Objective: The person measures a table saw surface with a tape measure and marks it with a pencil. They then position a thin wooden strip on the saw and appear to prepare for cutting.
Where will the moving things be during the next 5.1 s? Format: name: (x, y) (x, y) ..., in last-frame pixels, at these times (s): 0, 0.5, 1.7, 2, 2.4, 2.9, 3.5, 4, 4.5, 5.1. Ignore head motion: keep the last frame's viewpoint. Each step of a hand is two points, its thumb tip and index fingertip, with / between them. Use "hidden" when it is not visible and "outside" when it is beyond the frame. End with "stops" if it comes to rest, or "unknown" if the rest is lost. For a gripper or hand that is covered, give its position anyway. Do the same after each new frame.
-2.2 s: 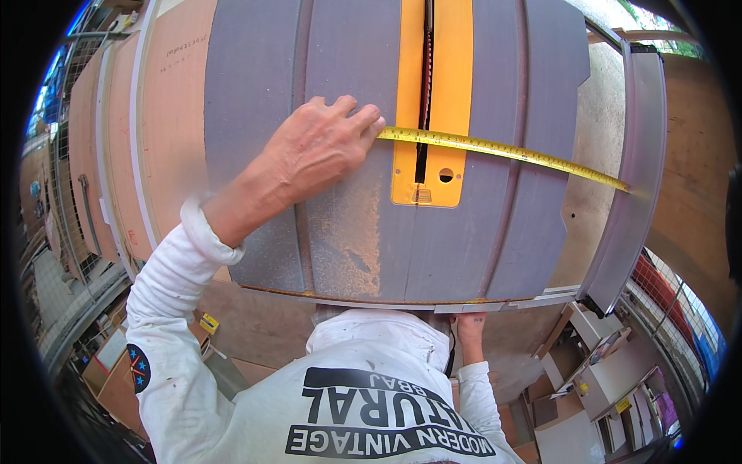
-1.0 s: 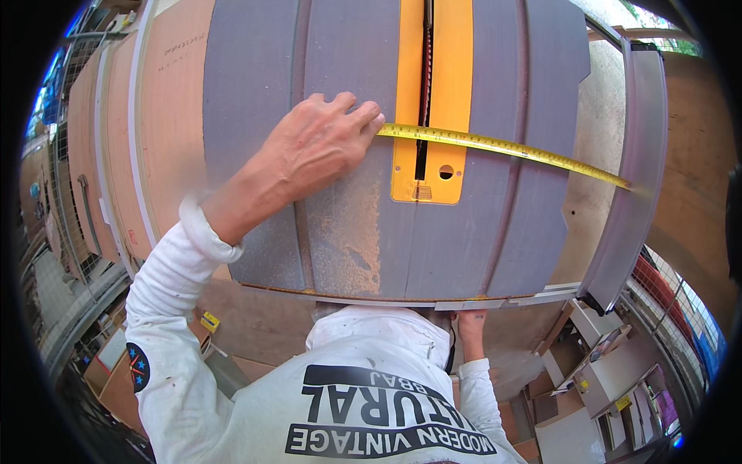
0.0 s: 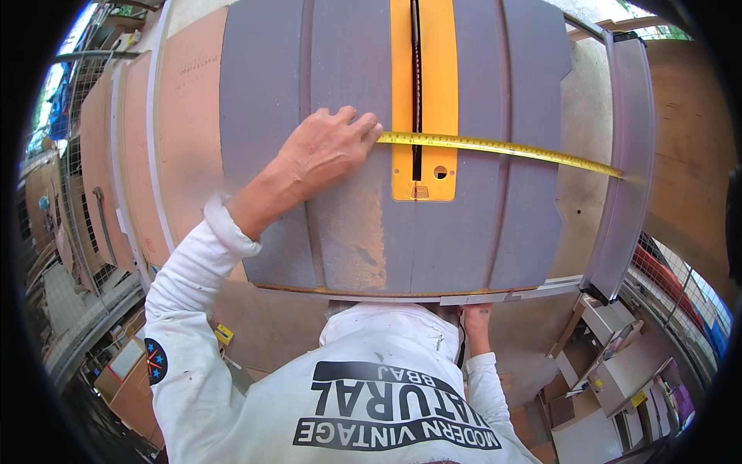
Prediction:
right hand: (460, 299)/(461, 300) (459, 289)/(462, 285) (453, 286)/(456, 278) (460, 288)/(463, 282) (462, 298)/(467, 291) (463, 298)/(467, 295) (462, 295)/(467, 289) (463, 293)/(466, 288) (463, 292)/(466, 287) (460, 292)/(468, 281)

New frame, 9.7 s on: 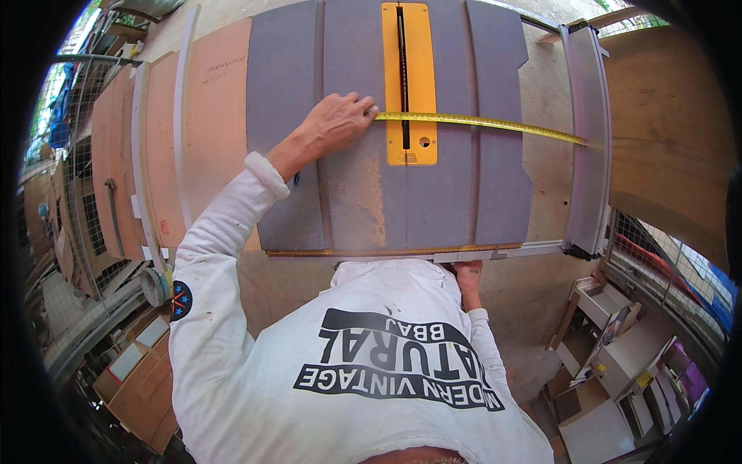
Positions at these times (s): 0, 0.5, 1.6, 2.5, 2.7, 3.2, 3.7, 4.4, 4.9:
yellow tape measure: (473, 121) (471, 120) (471, 120) (470, 120) (471, 121) (473, 120) (469, 121) (474, 125) (324, 88)
left hand: (356, 118)/(370, 106) (355, 119)/(369, 107) (356, 118)/(370, 106) (356, 118)/(370, 106) (356, 117)/(369, 107) (355, 118)/(369, 106) (353, 118)/(368, 106) (345, 132)/(354, 122) (299, 173)/(301, 159)
right hand: (452, 261)/(456, 255) (454, 260)/(456, 255) (453, 261)/(455, 255) (455, 260)/(456, 254) (453, 259)/(455, 254) (454, 260)/(456, 255) (453, 260)/(455, 254) (444, 256)/(448, 249) (498, 233)/(497, 223)

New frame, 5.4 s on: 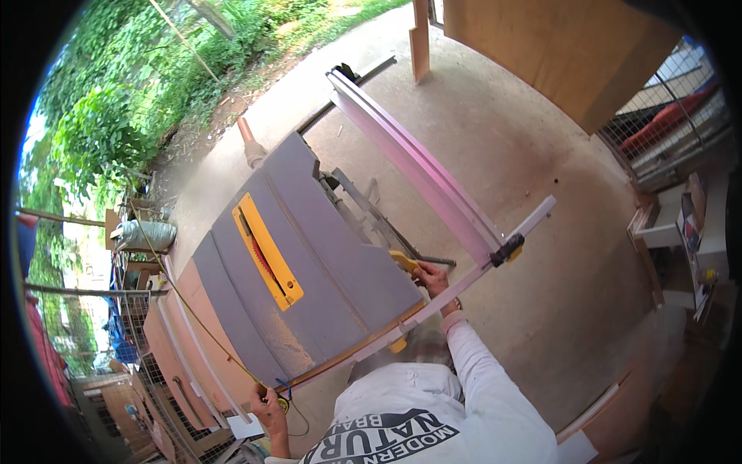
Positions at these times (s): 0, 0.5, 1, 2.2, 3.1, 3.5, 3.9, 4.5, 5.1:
yellow tape measure: (215, 342) (234, 361) (269, 316) (307, 243) (316, 247) stops
yellow fence lock lever: (403, 261) (383, 249) (392, 244) hidden hidden hidden hidden hidden hidden
left hand: (268, 390)/(263, 385) (296, 416)/(286, 409) (311, 397)/(302, 383) (254, 308)/(254, 299) (260, 291)/(261, 284) stops
right hand: (414, 267)/(412, 261) (402, 247)/(401, 252) (479, 285)/(475, 289) (384, 156)/(380, 161) (417, 145)/(415, 153) (421, 148)/(421, 153) (416, 147)/(416, 153) stops

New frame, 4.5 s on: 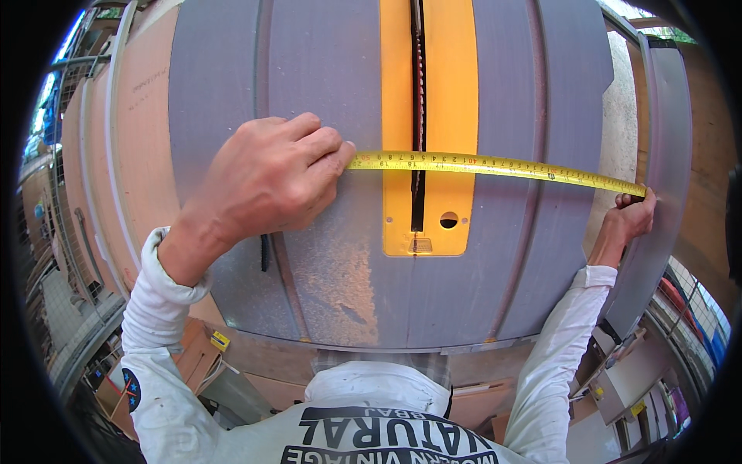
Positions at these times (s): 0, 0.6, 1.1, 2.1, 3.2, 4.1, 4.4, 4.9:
yellow tape measure: (487, 166) (487, 165) (490, 163) (502, 174) (484, 176) stops
left hand: (326, 166)/(336, 153) (326, 164)/(336, 152) (325, 161)/(339, 151) (315, 180)/(335, 166) (325, 181)/(339, 164) (329, 184)/(339, 165) (327, 182)/(339, 164) (327, 178)/(338, 164)
right hand: (650, 187)/(641, 185) (651, 187)/(641, 186) (650, 190)/(641, 189) (630, 187)/(622, 188) (649, 196)/(641, 190) stops

